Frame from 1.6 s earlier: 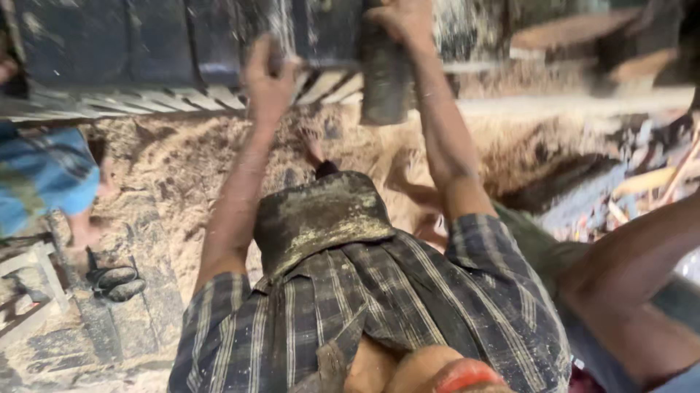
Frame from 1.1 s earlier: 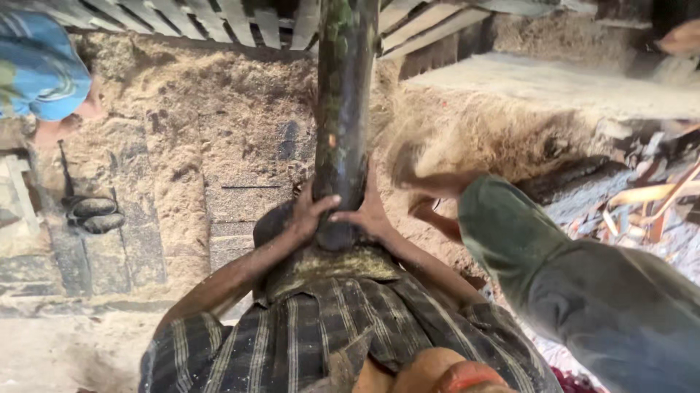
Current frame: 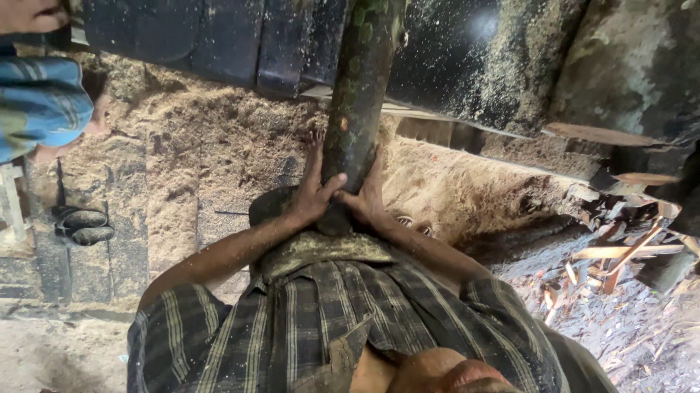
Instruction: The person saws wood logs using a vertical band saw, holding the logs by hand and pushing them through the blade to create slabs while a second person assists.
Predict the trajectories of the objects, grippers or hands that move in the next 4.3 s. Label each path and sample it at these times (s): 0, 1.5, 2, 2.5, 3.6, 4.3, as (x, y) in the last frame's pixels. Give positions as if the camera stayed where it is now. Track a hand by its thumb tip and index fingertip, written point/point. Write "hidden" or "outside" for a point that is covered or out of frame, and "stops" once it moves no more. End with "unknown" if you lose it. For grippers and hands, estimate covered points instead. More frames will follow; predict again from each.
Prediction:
thin dark mossy log: (359, 104) outside hidden hidden (334, 135) (340, 22)
left hand: (343, 176)/(320, 137) (353, 10)/outside (339, 33)/outside (340, 41)/(320, 4) (325, 263)/(299, 208) (332, 179)/(294, 121)
right hand: (335, 195)/(383, 146) outside outside outside (306, 193)/(360, 130) (320, 145)/(350, 89)

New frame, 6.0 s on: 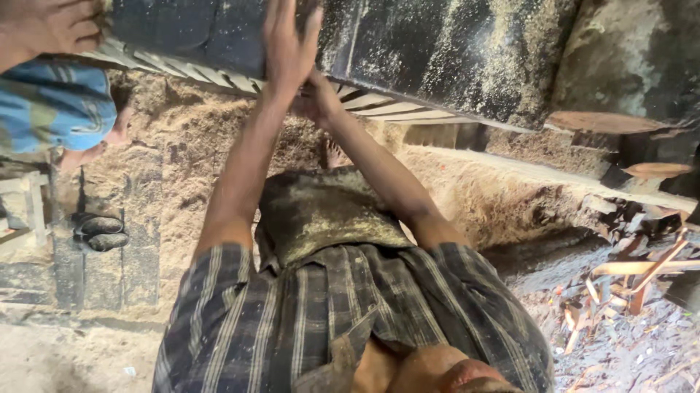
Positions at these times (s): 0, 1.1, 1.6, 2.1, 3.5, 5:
thick log with pale lichen patches: (629, 63) (629, 63) (559, 96) (507, 120) (379, 154) (391, 82)
dark L-shaped guide board: hidden (218, 76) (197, 90) stops
left hand: (314, 16)/outside (231, 146)/(193, 123) (516, 113)/(500, 72) (525, 96)/(508, 81) (306, 211)/(311, 201) (311, 137)/(310, 153)
right hand: (309, 64)/(293, 71) (602, 183)/(618, 176) unknown

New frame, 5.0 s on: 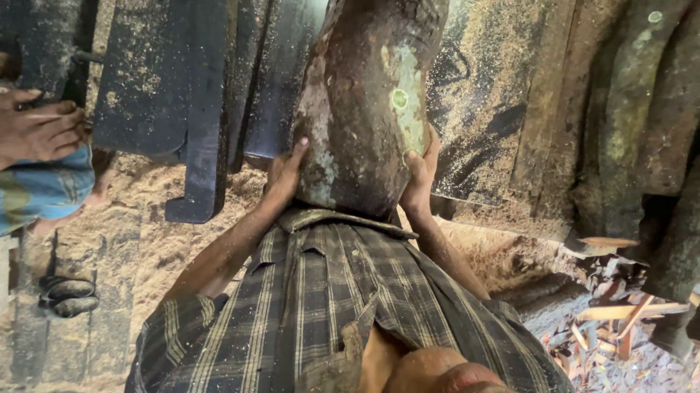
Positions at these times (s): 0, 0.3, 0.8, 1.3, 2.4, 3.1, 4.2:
thick log with pale lichen patches: (370, 104) (367, 102) (360, 117) (365, 114) (369, 101) (377, 79) (363, 61)
left hand: (304, 142)/(303, 162) (305, 122)/(308, 134) (301, 131)/(283, 126) (299, 145)/(297, 130) (301, 133)/(291, 117) (299, 94)/(296, 87) unknown
right hand: (411, 155)/(427, 122) (415, 132)/(430, 100) (512, 157)/(487, 118) (393, 176)/(435, 137) (399, 169)/(437, 128) (402, 127)/(441, 91) (423, 43)/(430, 38)

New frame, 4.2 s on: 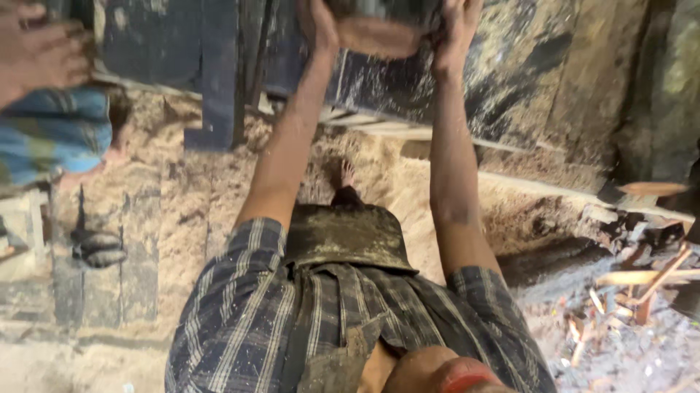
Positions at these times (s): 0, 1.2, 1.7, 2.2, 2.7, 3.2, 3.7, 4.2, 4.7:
thick log with pale lichen patches: (383, 22) hidden hidden (561, 82) (579, 82) (599, 83) stops
dark L-shaped guide board: (221, 74) (221, 74) (221, 74) (221, 74) (221, 74) (221, 74) (221, 74) (221, 74) (267, 72)
narrow slab with mottled bark: hidden hidden hidden hidden (469, 161) (385, 143) (385, 93) (376, 30) hidden
right hand: (454, 5)/outside outside (470, 95)/(494, 85) (459, 92)/(514, 61) (455, 205)/(486, 180) (366, 200)/(393, 176) (365, 139)/(389, 118) (390, 21)/(402, 3) (378, 43)/(397, 25)

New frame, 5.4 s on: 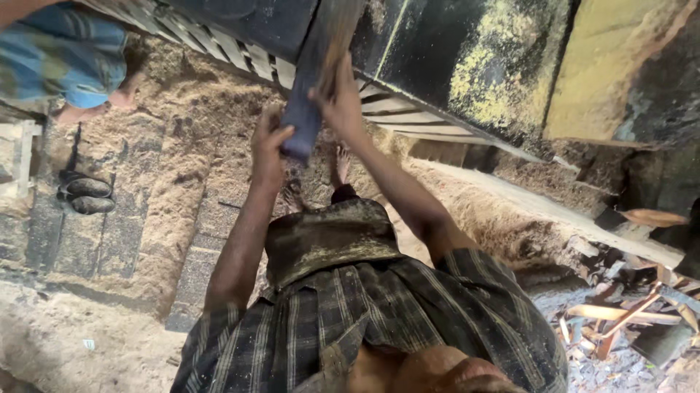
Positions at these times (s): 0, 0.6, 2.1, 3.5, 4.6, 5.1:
thick log with pale lichen patches: (629, 71) (629, 71) (629, 71) (626, 113) hidden hidden
dark L-shaped guide board: (320, 74) (314, 26) (338, 58) stops
narrow slab with mottled bark: hidden hidden (379, 129) outside hidden hidden
thick dark log with orange knot: hidden hidden hidden hidden (492, 201) (417, 200)
left hand: (293, 135)/(280, 110) (307, 57)/(293, 26) (330, 218)/(326, 193) unknown
right hand: (312, 92)/(349, 53) (340, 94)/(348, 52) (339, 175)/(370, 140) outside/(680, 96) (534, 268)/(545, 238) (432, 277)/(425, 259)

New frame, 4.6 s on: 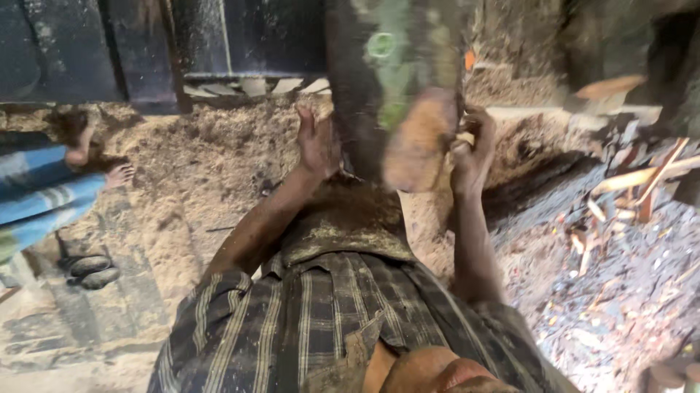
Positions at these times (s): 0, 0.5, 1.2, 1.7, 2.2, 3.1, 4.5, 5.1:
thick dark log with orange knot: (396, 87) (338, 121) (331, 40) (324, 13) (325, 2) outside outside outside
left hand: (327, 124)/(353, 111) (245, 184)/(278, 174) (255, 101)/(272, 95) (242, 49)/(265, 50) (285, 78)/(256, 59) outside outside outside
right hand: (453, 139)/(466, 112) (383, 197)/(375, 185) (380, 125)/(380, 97) (371, 79)/(379, 54) (340, 118)/(394, 65) (354, 25)/outside outside outside

